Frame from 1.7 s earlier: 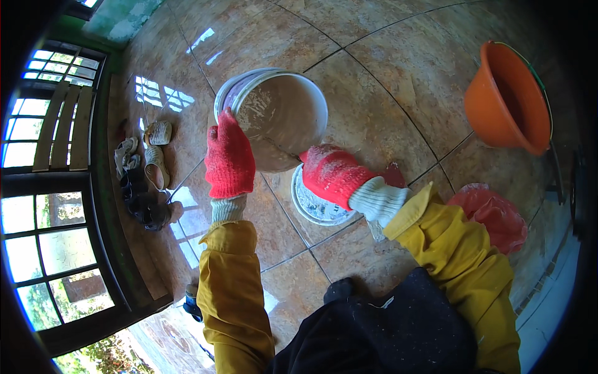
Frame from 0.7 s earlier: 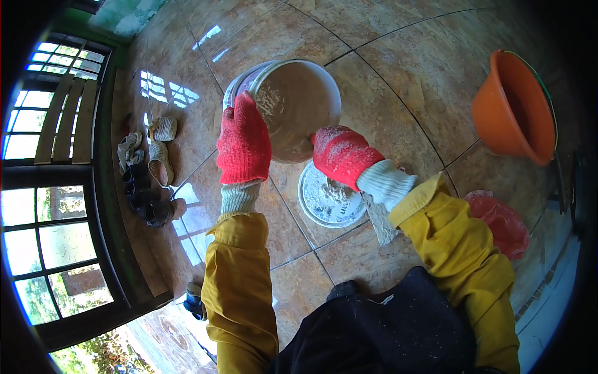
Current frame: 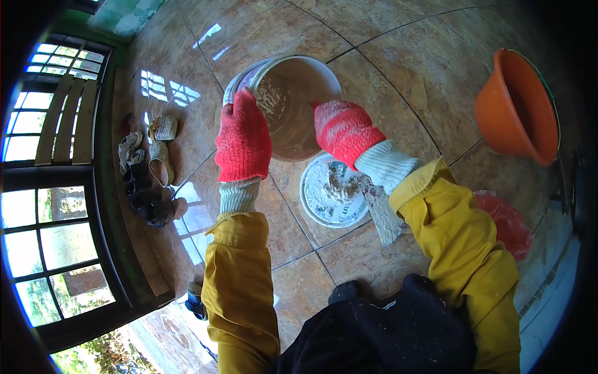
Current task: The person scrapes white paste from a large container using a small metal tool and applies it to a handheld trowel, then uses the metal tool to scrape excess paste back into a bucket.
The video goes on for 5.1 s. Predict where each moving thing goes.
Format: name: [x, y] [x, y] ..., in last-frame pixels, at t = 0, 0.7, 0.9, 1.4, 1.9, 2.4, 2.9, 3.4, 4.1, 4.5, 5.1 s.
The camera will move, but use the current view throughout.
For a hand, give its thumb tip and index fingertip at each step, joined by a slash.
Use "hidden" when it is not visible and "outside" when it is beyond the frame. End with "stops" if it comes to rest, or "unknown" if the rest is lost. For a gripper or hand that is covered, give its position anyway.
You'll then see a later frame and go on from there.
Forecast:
white and maroon paint bucket: [283, 107] [291, 108] [292, 111] [236, 108] [225, 127] stops
thin metal rod: hidden hidden hidden [297, 146] [344, 181] [332, 231] [340, 230] [343, 228] [343, 224] [346, 223] [366, 186]
dark red putty scraper: [386, 213] [386, 213] [386, 213] [386, 213] [386, 213] [386, 213] [390, 207] [391, 204] [384, 211] [395, 197] [385, 189]
left hand: [253, 110]/[245, 92] [262, 110]/[256, 96] [267, 112]/[262, 97] [199, 126]/[201, 126] [245, 198]/[261, 188] [345, 245]/[360, 232] [353, 249]/[364, 255] [354, 247]/[364, 250] [350, 245]/[361, 245] [350, 242]/[363, 244] [360, 215]/[383, 211]
right hand: [325, 128]/[324, 125] [314, 155]/[316, 149] [314, 161]/[312, 154] [356, 174]/[332, 165] [383, 228]/[366, 219] [364, 262]/[358, 249] [404, 216]/[424, 186] [417, 197]/[416, 191] [408, 208]/[409, 202] [416, 193]/[417, 188] [437, 188]/[387, 190]

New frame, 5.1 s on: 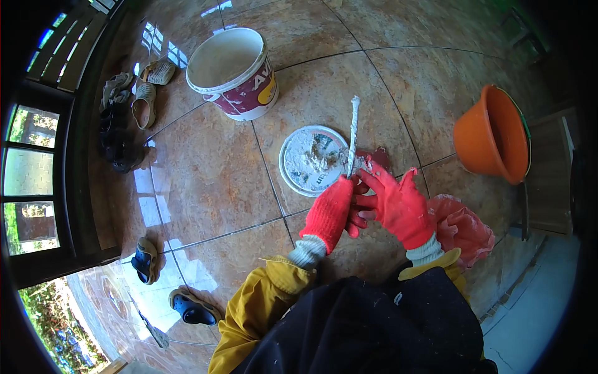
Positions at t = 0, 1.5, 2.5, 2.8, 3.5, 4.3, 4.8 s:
thin metal rod: [351, 156] [312, 160] [338, 144] [343, 151] [327, 185] [324, 186] [310, 171]
dark red putty scraper: [374, 163] [374, 163] [374, 163] [374, 163] [368, 178] [372, 172] [339, 206]
left hand: [343, 179]/[360, 185] [326, 187]/[342, 196] [356, 180]/[362, 181] [365, 195]/[364, 184] [336, 203]/[343, 210] [332, 205]/[343, 210] [317, 206]/[325, 201]
right hand: [416, 167]/[369, 164] [412, 163]/[360, 159] [353, 182]/[355, 163] [352, 195]/[360, 170] [376, 183]/[401, 179] [395, 171]/[394, 182] [367, 226]/[365, 214]

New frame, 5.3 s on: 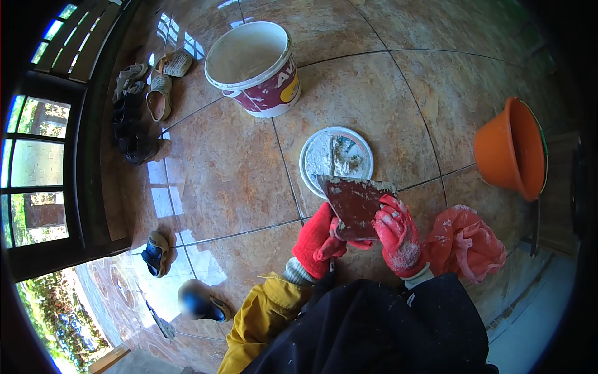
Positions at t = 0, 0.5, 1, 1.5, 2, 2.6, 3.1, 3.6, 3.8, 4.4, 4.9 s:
thin metal rod: [332, 164] [335, 200] [327, 199] [322, 177] [329, 191] [326, 200] [317, 190] [324, 195] [321, 192] [317, 195] [316, 196]
dark red putty scraper: [358, 206] [363, 178] [368, 173] [356, 212] [362, 177] [355, 180] [350, 210] [359, 175] [361, 178] [360, 172] [359, 178]
left hand: [344, 222]/[349, 202] [326, 224]/[335, 220] [319, 219]/[338, 224] [323, 202]/[335, 213] [327, 206]/[339, 224] [322, 209]/[332, 225] [311, 208]/[306, 221] [325, 236]/[313, 218] [326, 238]/[315, 217] [316, 219]/[305, 223] [308, 222]/[302, 222]
right hand: [381, 231]/[378, 221] [379, 212]/[380, 194] [387, 208]/[389, 190] [381, 233]/[377, 223] [389, 209]/[383, 192] [380, 206]/[374, 192] [374, 232]/[368, 219] [378, 203]/[374, 188] [382, 211]/[381, 196] [379, 205]/[381, 187] [380, 208]/[376, 191]

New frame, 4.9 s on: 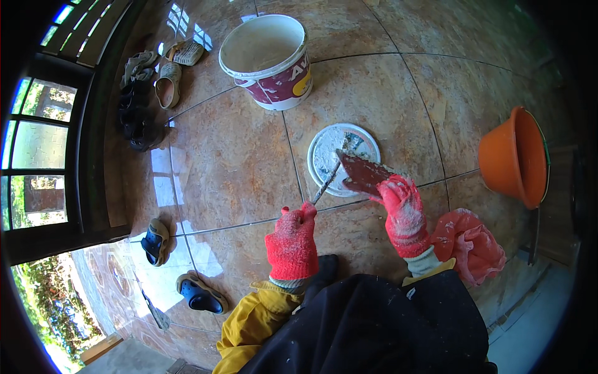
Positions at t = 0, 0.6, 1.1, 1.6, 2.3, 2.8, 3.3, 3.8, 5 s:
thin metal rod: [322, 190] [323, 179] [320, 187] [325, 186] [318, 195] [234, 72] [229, 65] stops
dark red putty scraper: [365, 175] [355, 206] [355, 183] [368, 167] [353, 173] [376, 168] [372, 176] [367, 171] [374, 172]
left hand: [314, 216]/[307, 216] [312, 207]/[305, 207] [310, 207]/[306, 206] [316, 210]/[310, 214] [310, 218]/[322, 235] [238, 104]/[242, 116] [178, 63]/[186, 62] [167, 91]/[178, 91] [228, 118]/[235, 111]
right hand: [384, 206]/[381, 189] [376, 231]/[373, 218] [377, 211]/[369, 195] [389, 201]/[384, 184] [380, 201]/[374, 184] [399, 176]/[395, 176] [389, 201]/[401, 163] [383, 197]/[396, 163] [390, 199]/[401, 161]

